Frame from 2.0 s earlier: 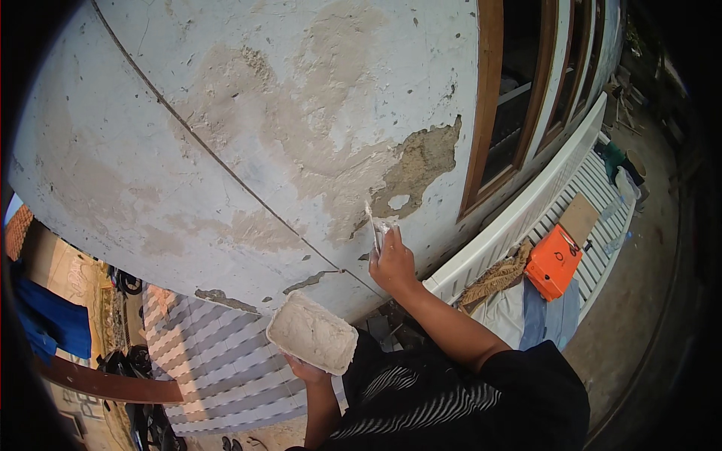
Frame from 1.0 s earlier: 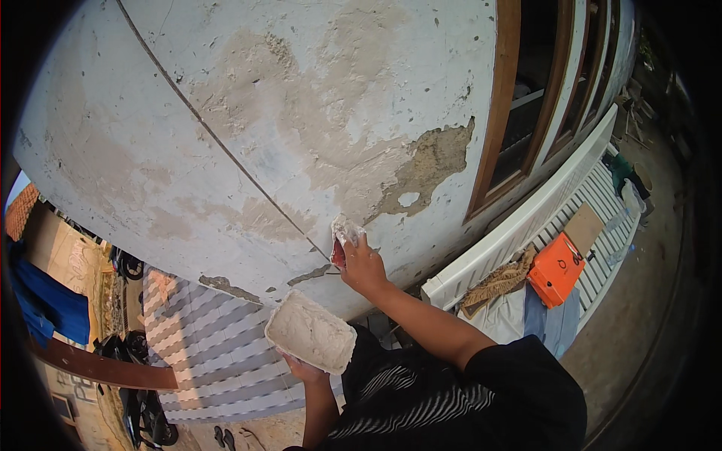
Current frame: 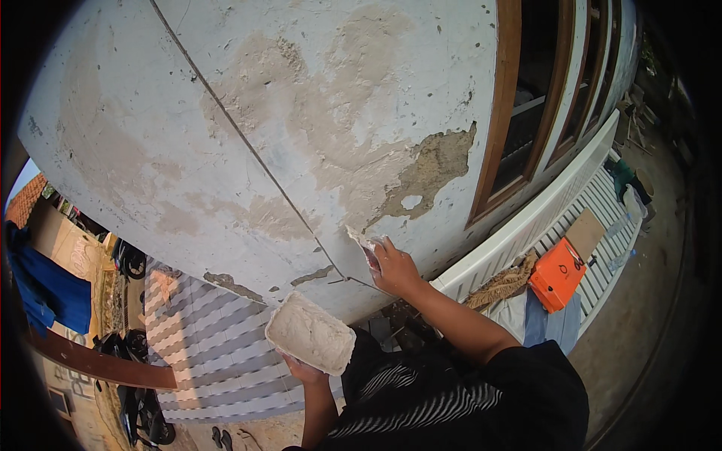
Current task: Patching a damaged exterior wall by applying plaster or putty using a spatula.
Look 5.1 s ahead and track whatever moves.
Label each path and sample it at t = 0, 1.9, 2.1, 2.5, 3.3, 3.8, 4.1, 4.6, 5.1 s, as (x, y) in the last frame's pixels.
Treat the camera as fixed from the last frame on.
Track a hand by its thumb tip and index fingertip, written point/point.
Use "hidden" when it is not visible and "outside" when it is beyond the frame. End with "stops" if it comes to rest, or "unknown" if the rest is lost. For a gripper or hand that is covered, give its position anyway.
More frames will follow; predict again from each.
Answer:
white rectangular putty tub: (310, 334) (341, 296) (342, 298) (342, 290) (322, 287) (334, 294) (339, 295) (335, 297) (332, 299)
red putty spatula: (365, 247) (400, 249) (403, 245) (384, 256) (374, 267) (351, 256) (348, 263) (357, 252) (349, 278)
left hand: (277, 349)/(282, 321) (303, 301)/(320, 273) (303, 302)/(320, 272) (302, 297)/(321, 267) (283, 302)/(296, 267) (293, 302)/(311, 269) (299, 297)/(320, 266) unknown
right hand: (372, 269)/(371, 248) (416, 264)/(410, 234) (418, 256)/(413, 230) (396, 264)/(394, 232) (386, 270)/(379, 238) (358, 257)/(355, 230) (355, 266)/(348, 240) (371, 252)/(355, 223) (368, 275)/(338, 255)

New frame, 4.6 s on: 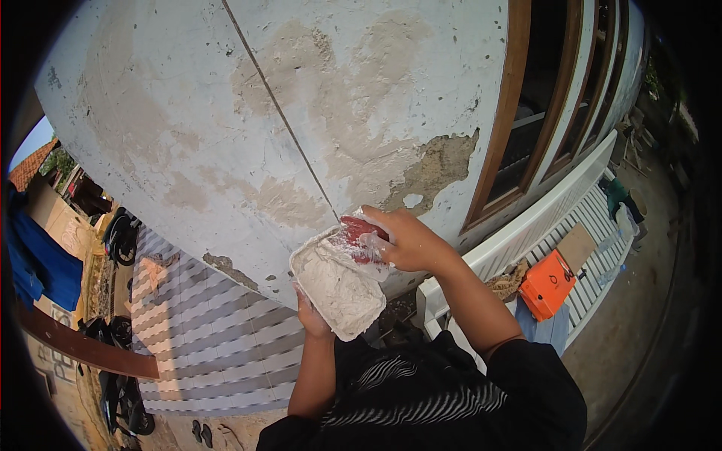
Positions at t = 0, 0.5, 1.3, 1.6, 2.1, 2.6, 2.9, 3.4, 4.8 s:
white rectangular putty tub: (335, 285) (332, 287) (334, 289) (335, 290) (334, 293) (334, 297) (335, 300) (328, 295) (322, 272)
red putty spatula: (361, 239) (351, 264) (357, 264) (340, 253) (321, 248) (317, 243) (314, 250) (311, 254) (371, 261)
right hand: (375, 240)/(361, 211) (370, 263)/(342, 241) (373, 262)/(349, 242) (362, 247)/(338, 230) (353, 245)/(317, 232) (344, 247)/(305, 231) (341, 245)/(306, 236) (343, 246)/(306, 239) (380, 254)/(359, 237)

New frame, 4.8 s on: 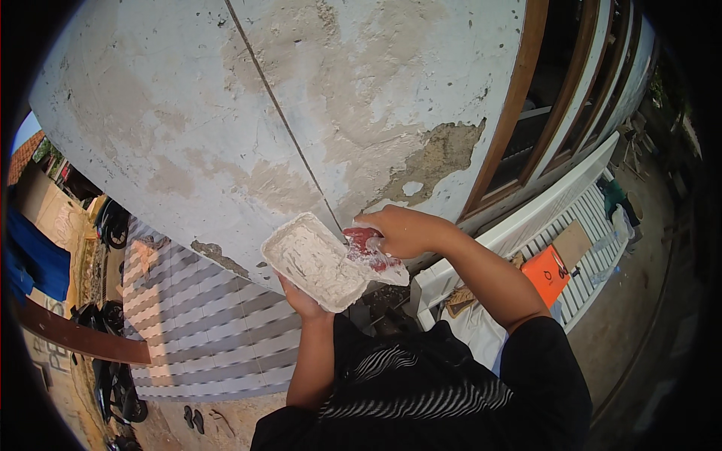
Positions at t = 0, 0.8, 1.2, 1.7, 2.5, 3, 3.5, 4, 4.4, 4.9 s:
white rectangular putty tub: (317, 262) (317, 253) (329, 255) (330, 260) (329, 265) (322, 260) (328, 261) (312, 274) (308, 279) (306, 283)
red putty spatula: (370, 253) (370, 269) (362, 232) (341, 247) (381, 252) (366, 278) (367, 278) (417, 234) (415, 206) (379, 197)
left hand: (277, 267)/(293, 240) (280, 266)/(293, 239) (288, 260)/(305, 233) (289, 263)/(311, 236) (288, 273)/(305, 244) (283, 283)/(295, 241) (300, 286)/(306, 247) (272, 282)/(290, 251) (270, 284)/(287, 255) unknown
right hand: (379, 245)/(358, 226) (377, 255)/(363, 253) (373, 233)/(367, 212) (374, 265)/(345, 253) (389, 235)/(384, 231) (367, 264)/(357, 258) (372, 266)/(356, 257) (432, 234)/(424, 219) (417, 222)/(430, 212) (374, 228)/(377, 211)

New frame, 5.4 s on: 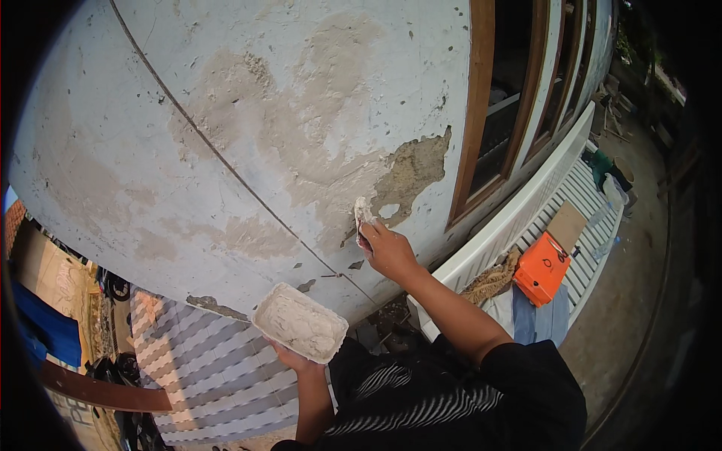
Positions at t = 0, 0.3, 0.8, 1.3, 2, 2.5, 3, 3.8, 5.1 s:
white rectangular putty tub: (300, 324) (299, 325) (298, 327) hidden hidden (294, 334) (294, 336) hidden (290, 347)
red putty spatula: (362, 223) (356, 249) (348, 248) (341, 252) (383, 225) (338, 252) (336, 248) (353, 239) (368, 262)
right hand: (366, 247)/(368, 229) (368, 269)/(370, 253) (361, 269)/(355, 256) (356, 270)/(351, 258) (389, 227)/(390, 218) (346, 273)/(346, 259) (340, 268)/(337, 257) (357, 264)/(358, 256) (374, 267)/(371, 255)

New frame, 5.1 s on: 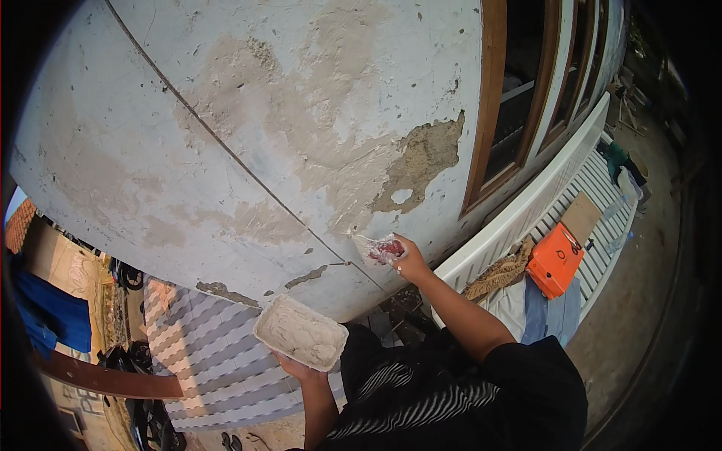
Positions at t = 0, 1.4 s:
red putty spatula: (381, 248) (402, 218)
right hand: (386, 254)/(384, 241) (406, 223)/(411, 217)

